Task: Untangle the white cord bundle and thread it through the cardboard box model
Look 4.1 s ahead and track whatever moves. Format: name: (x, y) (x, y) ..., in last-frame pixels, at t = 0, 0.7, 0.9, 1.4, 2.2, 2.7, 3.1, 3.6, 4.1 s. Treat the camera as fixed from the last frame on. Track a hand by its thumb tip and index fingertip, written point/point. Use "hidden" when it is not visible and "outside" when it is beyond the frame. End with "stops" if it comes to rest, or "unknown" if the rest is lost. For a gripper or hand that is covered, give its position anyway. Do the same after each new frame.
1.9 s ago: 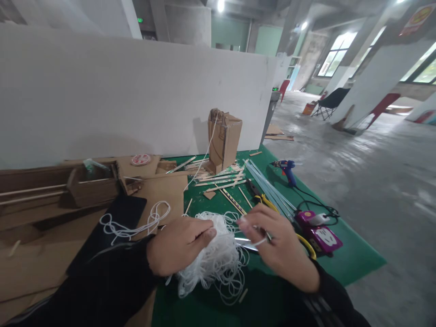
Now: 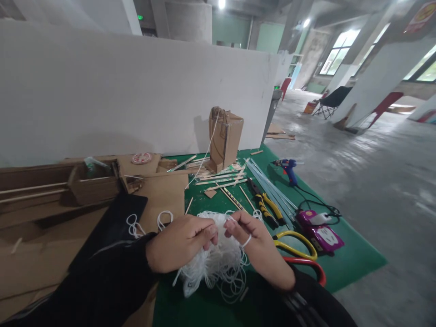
right hand: (228, 222)/(229, 232) (231, 234)/(222, 234) (240, 221)/(235, 223) (237, 247)/(228, 237) (268, 211)/(263, 213) (235, 243)/(225, 238) (262, 220)/(256, 226) (270, 249)/(264, 253) (225, 231)/(223, 245)

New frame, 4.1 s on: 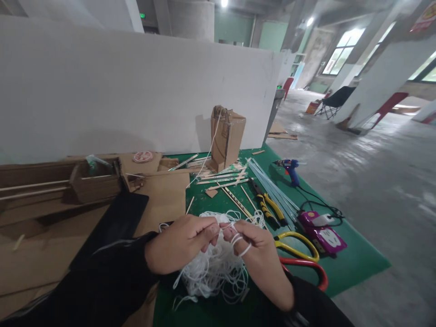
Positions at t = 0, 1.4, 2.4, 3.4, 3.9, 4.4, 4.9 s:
right hand: (227, 231)/(224, 245) (221, 231)/(224, 234) (259, 256)/(273, 270) (282, 255)/(280, 268) (232, 216)/(228, 222) (241, 219)/(237, 233) (263, 249)/(271, 251)

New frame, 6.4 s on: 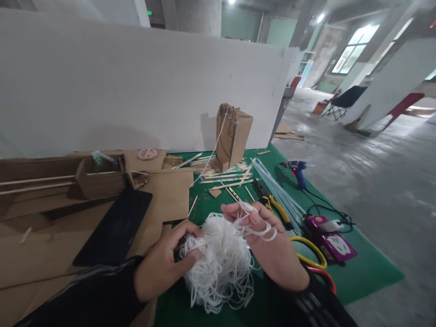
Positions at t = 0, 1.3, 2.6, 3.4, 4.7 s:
left hand: (199, 250)/(200, 239) (197, 245)/(193, 244) (216, 275)/(221, 260) (201, 269)/(208, 273) (208, 273)/(194, 275)
right hand: (250, 212)/(246, 225) (232, 244)/(232, 247) (224, 257)/(223, 251) (227, 259)/(226, 250) (230, 260)/(226, 251)

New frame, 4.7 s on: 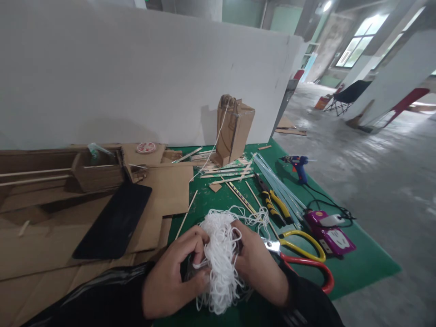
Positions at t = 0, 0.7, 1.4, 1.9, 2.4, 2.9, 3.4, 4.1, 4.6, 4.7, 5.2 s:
tangled white cord bundle: (219, 259) (218, 257) (218, 252) (213, 252) (213, 254) (212, 252) (213, 253) (211, 255) (210, 256) (211, 255) (214, 255)
left hand: (209, 267)/(194, 269) (206, 256)/(205, 255) (218, 269)/(211, 255) (208, 245)/(205, 248) (213, 257)/(204, 248) (208, 254)/(202, 248) (208, 241)/(208, 248) (207, 257)/(217, 243) (204, 248)/(201, 240) (206, 246)/(200, 237) (208, 247)/(204, 246)
right hand: (230, 254)/(227, 245) (235, 246)/(242, 250) (225, 247)/(234, 260) (218, 250)/(229, 264) (220, 250)/(226, 262) (209, 256)/(222, 258) (217, 252)/(226, 258) (219, 248)/(224, 254) (219, 250)/(226, 246) (219, 249)/(227, 245) (212, 262)/(223, 259)

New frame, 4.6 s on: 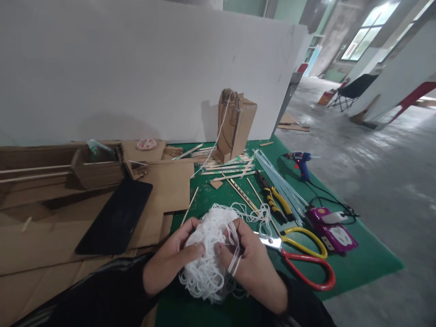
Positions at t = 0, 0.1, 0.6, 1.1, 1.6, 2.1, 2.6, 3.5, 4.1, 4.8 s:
tangled white cord bundle: (211, 253) (211, 252) (215, 252) (213, 252) (215, 249) (217, 251) (216, 253) (216, 248) (212, 241) (214, 246)
left hand: (205, 245)/(202, 237) (206, 243)/(200, 234) (209, 244)/(205, 243) (201, 234)/(193, 239) (209, 257)/(208, 244) (202, 258)/(203, 261) (206, 248)/(192, 259) (196, 242)/(177, 256) (185, 216)/(179, 238) (192, 228)/(178, 239)
right hand: (219, 246)/(227, 243) (220, 246)/(228, 242) (213, 258)/(224, 256) (223, 240)/(225, 250) (224, 239)/(226, 249) (222, 244)/(222, 253) (225, 244)/(227, 252) (247, 229)/(242, 235) (367, 206)/(355, 223) (314, 223)/(301, 216)

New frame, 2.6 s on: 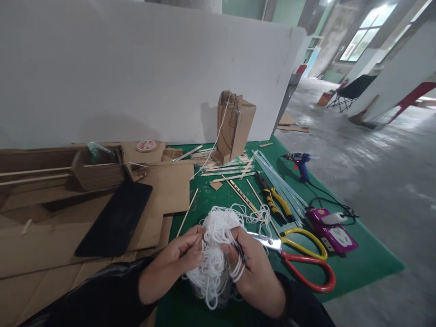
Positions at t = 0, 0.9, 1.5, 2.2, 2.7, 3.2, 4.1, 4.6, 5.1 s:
tangled white cord bundle: (215, 254) (215, 250) (211, 243) (214, 248) (198, 252) (195, 249) (213, 250) stops
left hand: (206, 250)/(192, 261) (196, 243)/(176, 258) (184, 217)/(178, 240) (191, 229)/(177, 241) (175, 230)/(176, 225) (153, 219)/(148, 230) (205, 231)/(193, 245) (203, 230)/(188, 246) (201, 231)/(188, 246)
right hand: (225, 246)/(227, 253) (246, 230)/(241, 236) (366, 207)/(354, 224) (312, 224)/(299, 217) (194, 239)/(192, 238) (210, 240)/(207, 240) (281, 205)/(274, 210) unknown

